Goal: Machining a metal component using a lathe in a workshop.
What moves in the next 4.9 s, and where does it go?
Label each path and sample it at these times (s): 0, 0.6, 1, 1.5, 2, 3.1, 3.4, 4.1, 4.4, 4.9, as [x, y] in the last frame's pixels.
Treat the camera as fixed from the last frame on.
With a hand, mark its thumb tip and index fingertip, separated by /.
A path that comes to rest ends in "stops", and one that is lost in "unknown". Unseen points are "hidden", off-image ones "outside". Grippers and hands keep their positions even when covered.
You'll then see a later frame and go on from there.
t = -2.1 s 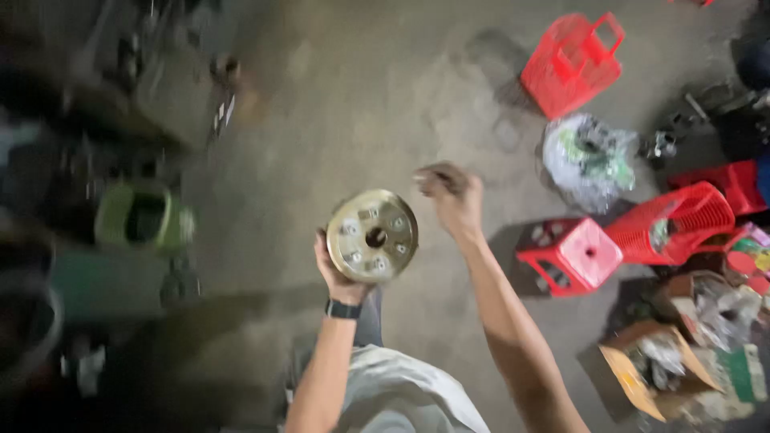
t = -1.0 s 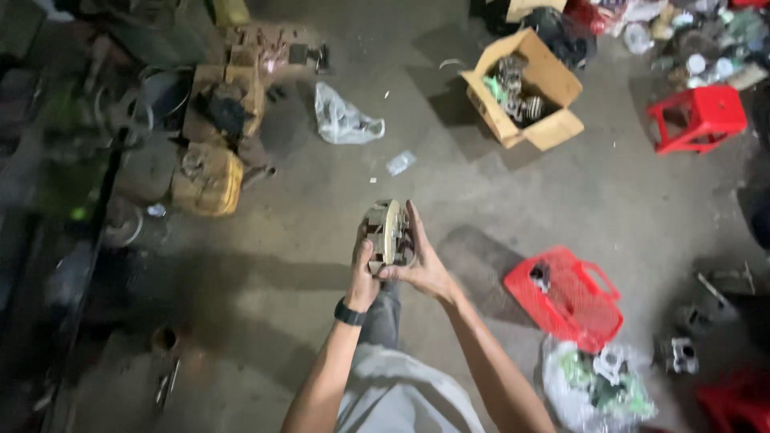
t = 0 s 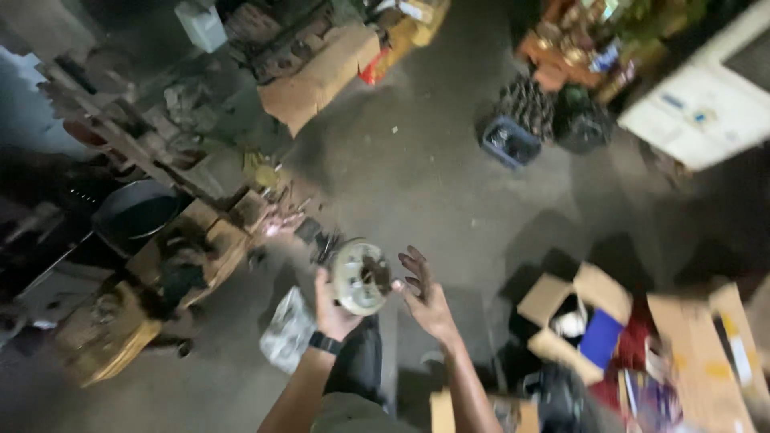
round metal clutch hub: [361, 277] [372, 29] outside outside outside outside outside hidden hidden hidden
left hand: [322, 267]/[361, 258] [337, 52]/[365, 53] outside outside outside outside outside outside outside outside
right hand: [394, 284]/[413, 249] [424, 58]/[416, 72] outside outside outside outside outside outside outside outside

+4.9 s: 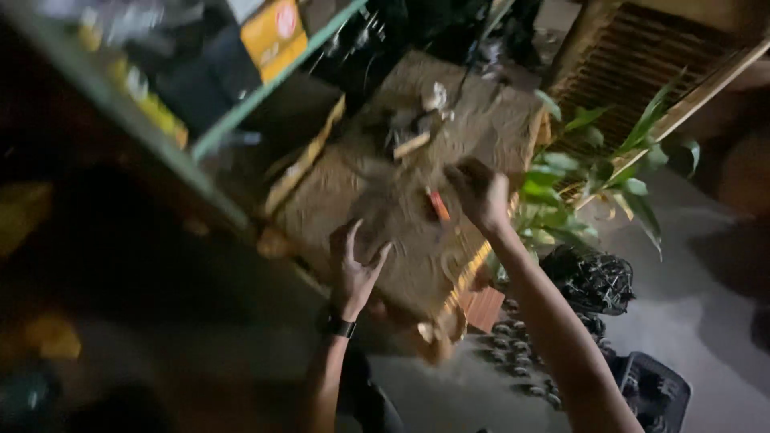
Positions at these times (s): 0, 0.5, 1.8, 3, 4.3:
left hand: [385, 246]/[364, 219] [394, 186]/[374, 166] [409, 173]/[386, 132] outside outside
right hand: [449, 172]/[451, 169] [399, 123]/[407, 119] [419, 146]/[433, 118] outside outside

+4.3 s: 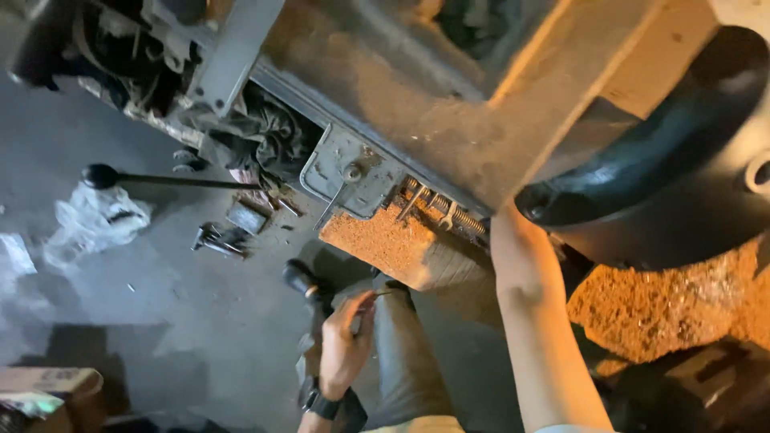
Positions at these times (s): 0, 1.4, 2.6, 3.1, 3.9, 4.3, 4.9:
stepped steel mandrel shaft: hidden [507, 393] [457, 369] [454, 377] [319, 304] [249, 299] [212, 286]
steel spacer sleeve: hidden outside [508, 428] outside [511, 342] outside outside
small steel nut: hidden [582, 432] [542, 415] [570, 404] hidden hidden outside
left hand: [371, 310]/[371, 293] [485, 405]/[496, 358] [439, 377]/[443, 325] [432, 397]/[440, 347] [289, 335]/[296, 286] [217, 324]/[226, 277] [185, 311]/[200, 267]
right hand: [465, 140]/[467, 141] outside/[593, 409] [536, 420]/[534, 395] [553, 417]/[566, 381] [509, 299]/[516, 259] outside outside

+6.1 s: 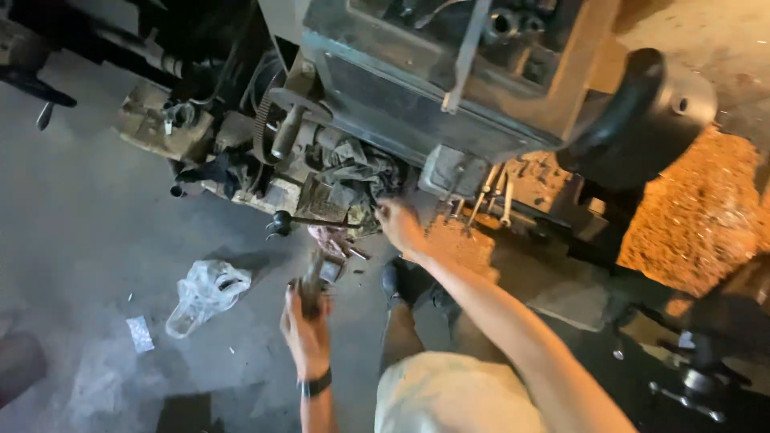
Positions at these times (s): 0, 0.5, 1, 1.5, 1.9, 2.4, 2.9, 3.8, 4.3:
stepped steel mandrel shaft: [313, 283] [303, 323] [333, 196] [361, 203] [362, 212] [321, 244] [350, 274] [708, 355] [710, 343]
dirty grey rag: [365, 172] [362, 141] [380, 184] [385, 171] [373, 181] [352, 143] [364, 174] stops
left hand: [290, 295]/[306, 285] [285, 336]/[302, 333] [334, 213]/[316, 204] [366, 196]/[372, 202] [383, 216]/[366, 206] [311, 251]/[323, 248] [339, 282]/[340, 272] [707, 357]/[696, 349] [707, 345]/[697, 334]
right hand: [378, 211]/[378, 200] [389, 135]/[402, 135] [417, 194]/[408, 199] [384, 181]/[379, 167] [379, 173]/[378, 165] [379, 158]/[380, 122] [400, 215]/[397, 204] outside outside

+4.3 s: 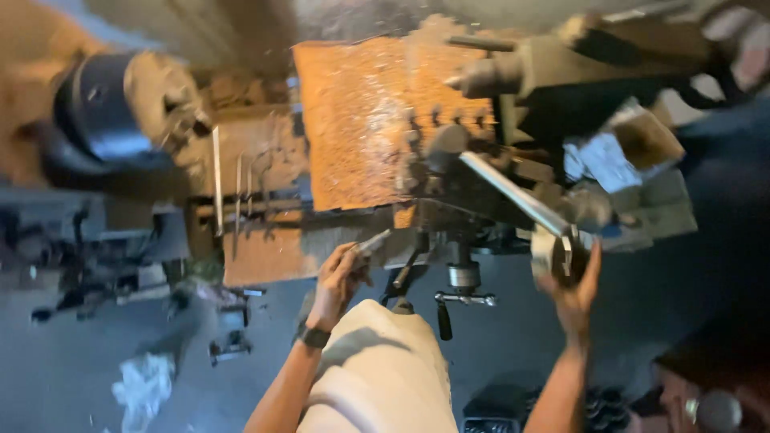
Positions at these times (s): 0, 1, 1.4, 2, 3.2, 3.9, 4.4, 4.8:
round metal clutch hub: [562, 254] [151, 260] [92, 256] [54, 270] [79, 243] [34, 261] [46, 267] [53, 254]
stepped steel mandrel shaft: [366, 249] [204, 250] [158, 245] [54, 267] [82, 237] [38, 252] [50, 257] [58, 241]
steel spacer sleeve: outside outside outside outside outside [36, 256] [47, 261] [53, 246]
left hand: [349, 255]/[359, 246] [172, 258]/[199, 240] [122, 246]/[150, 226] [26, 275]/[47, 242] [49, 254]/[78, 227] [10, 265]/[32, 233] [12, 271]/[37, 242] [27, 264]/[55, 235]
right hand: [542, 277]/[591, 235] [110, 321]/[102, 223] [39, 320]/[2, 221] outside outside outside outside outside

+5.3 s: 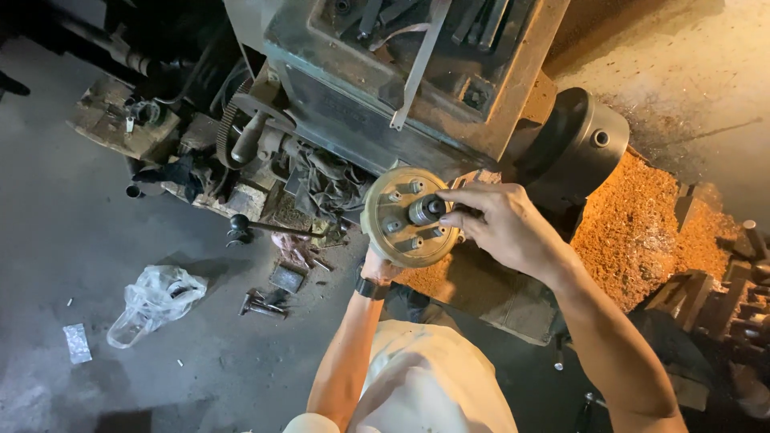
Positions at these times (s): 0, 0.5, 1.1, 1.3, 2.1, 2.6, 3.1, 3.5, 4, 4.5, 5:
round metal clutch hub: [409, 216] [414, 223] [412, 230] [411, 231] [412, 230] [415, 231] [421, 233] [421, 230] [413, 228] stops
stepped steel mandrel shaft: [430, 208] [434, 216] [433, 225] [434, 226] [431, 226] [433, 227] [439, 230] [441, 226] [431, 226] stops
steel spacer sleeve: [420, 213] [424, 219] [422, 228] [423, 229] [426, 228] [427, 229] [433, 231] [433, 228] [424, 228] stops
small steel nut: [457, 203] [473, 217] [477, 226] [469, 233] [439, 231] [440, 232] [447, 235] [448, 233] [441, 237] [445, 237] [453, 241]
left hand: [390, 221]/[403, 209] [393, 224]/[408, 214] [395, 233]/[405, 221] [391, 232]/[406, 222] [397, 243]/[404, 232] [399, 242]/[407, 232] [407, 239]/[412, 225] [411, 240]/[414, 223] [389, 230]/[406, 221] [397, 235]/[409, 223] [396, 235]/[407, 220]
right hand: [445, 220]/[441, 192] [488, 210]/[489, 204] [487, 228]/[481, 210] [472, 243]/[466, 222] [441, 248]/[450, 228] [441, 238]/[455, 230] [449, 238]/[465, 232] [445, 246]/[436, 212] [437, 243]/[430, 215] [441, 246]/[435, 213] [447, 250]/[441, 216]

